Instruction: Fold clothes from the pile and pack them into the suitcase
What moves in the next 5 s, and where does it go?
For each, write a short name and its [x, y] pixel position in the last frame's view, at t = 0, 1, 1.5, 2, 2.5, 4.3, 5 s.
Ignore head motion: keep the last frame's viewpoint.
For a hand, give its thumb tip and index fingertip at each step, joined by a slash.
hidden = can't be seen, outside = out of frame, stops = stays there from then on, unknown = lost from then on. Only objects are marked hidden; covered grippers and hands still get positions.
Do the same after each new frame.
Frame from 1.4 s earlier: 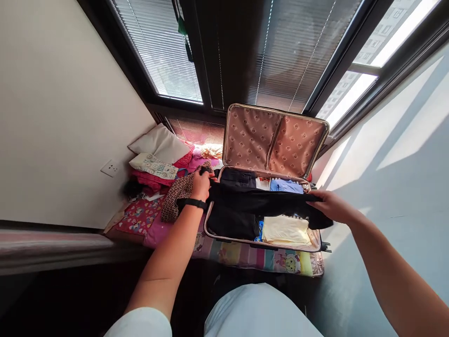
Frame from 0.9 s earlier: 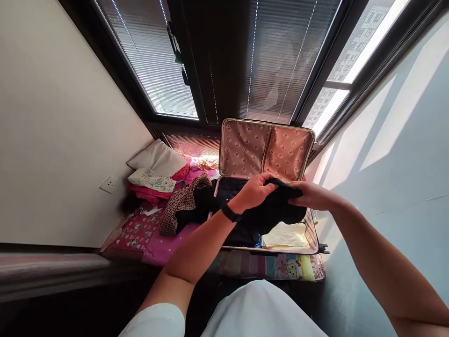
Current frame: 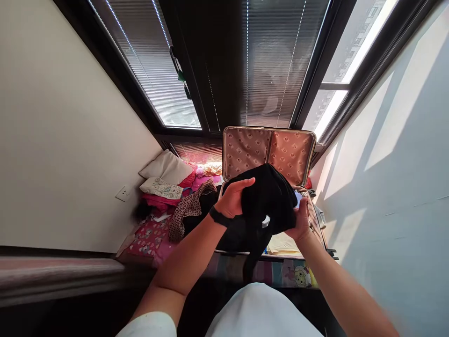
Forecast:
black garment: [267, 201] [275, 184] [271, 157] [268, 170] [262, 173] [222, 190] [241, 221]
left hand: [255, 179]/[262, 186] [233, 174]/[232, 171] [232, 126]/[233, 113] [241, 156]/[230, 156] [259, 136]/[257, 148] [204, 160]/[206, 153] [240, 228]/[244, 212]
right hand: [303, 200]/[279, 200] [297, 162]/[299, 164] [310, 147]/[310, 131] [302, 142]/[308, 148] [266, 144]/[272, 151] [249, 215]/[249, 220] [250, 200]/[237, 201]

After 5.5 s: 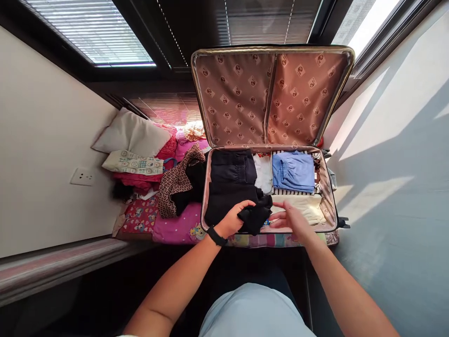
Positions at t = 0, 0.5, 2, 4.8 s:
black garment: [255, 215] [266, 182] [263, 171] hidden
beige and black patterned garment: [181, 183] [181, 183] [181, 183] [194, 184]
right hand: [281, 200]/[270, 202] [273, 184]/[265, 185] [261, 166]/[261, 161] [253, 158]/[258, 165]

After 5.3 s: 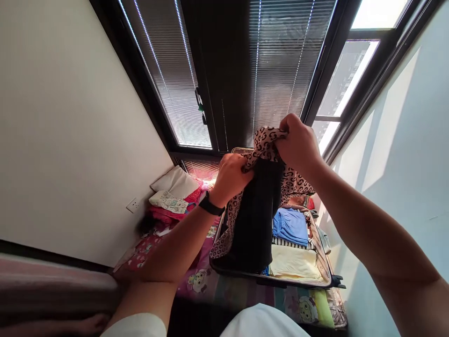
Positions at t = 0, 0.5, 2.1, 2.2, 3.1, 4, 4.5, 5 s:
beige and black patterned garment: [256, 201] [283, 185] [259, 179] [260, 178] [250, 204] [240, 197] [267, 193] [273, 195]
left hand: [253, 170]/[251, 167] [266, 127]/[258, 125] [232, 140]/[232, 133] [229, 145]/[228, 138] [248, 150]/[246, 154] [249, 167]/[251, 160] [241, 202]/[241, 190] [238, 209]/[239, 206]
right hand: [278, 132]/[280, 130] [291, 155]/[298, 151] [306, 141]/[297, 127] [307, 141]/[300, 129] [260, 152]/[260, 151] [248, 171]/[240, 155] [260, 156]/[265, 145] [284, 152]/[296, 139]

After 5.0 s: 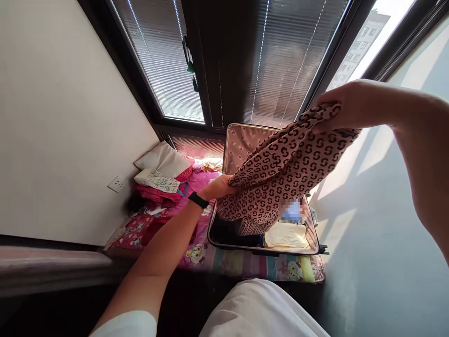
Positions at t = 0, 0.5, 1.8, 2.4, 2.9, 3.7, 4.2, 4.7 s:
beige and black patterned garment: [281, 176] [250, 155] [264, 226] [264, 217] [246, 206] [241, 206] [244, 207] [242, 186]
left hand: [241, 190]/[241, 187] [195, 173]/[188, 177] [226, 240]/[228, 244] [250, 208]/[249, 200] [239, 207]/[249, 210] [230, 203]/[222, 196] [236, 196]/[229, 193] unknown
right hand: [304, 128]/[317, 113] [300, 124]/[300, 107] [311, 238]/[306, 240] [316, 241]/[309, 241] [246, 200]/[246, 199] [256, 216]/[258, 217] [257, 210]/[259, 206] [257, 187]/[254, 182]

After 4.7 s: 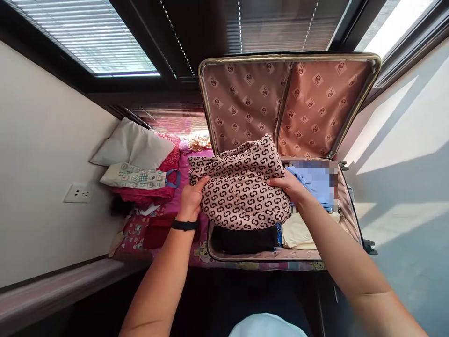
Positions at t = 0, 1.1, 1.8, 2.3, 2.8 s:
red garment: [159, 233] [159, 233] [166, 233] [157, 235] [190, 253]
right hand: [268, 185]/[263, 171] [253, 183]/[255, 171] [180, 235]/[197, 222] [171, 232]/[174, 229] [184, 264]/[179, 246]

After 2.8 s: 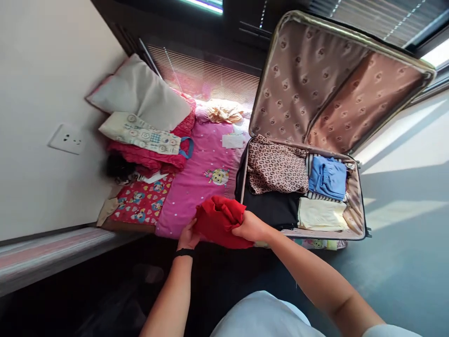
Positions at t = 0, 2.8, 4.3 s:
red garment: [222, 223] [331, 213] [334, 218]
left hand: [198, 216]/[199, 214] [305, 217]/[303, 213] [211, 212]/[208, 213]
right hand: [232, 231]/[222, 213] [334, 220]/[329, 217] [281, 230]/[279, 233]

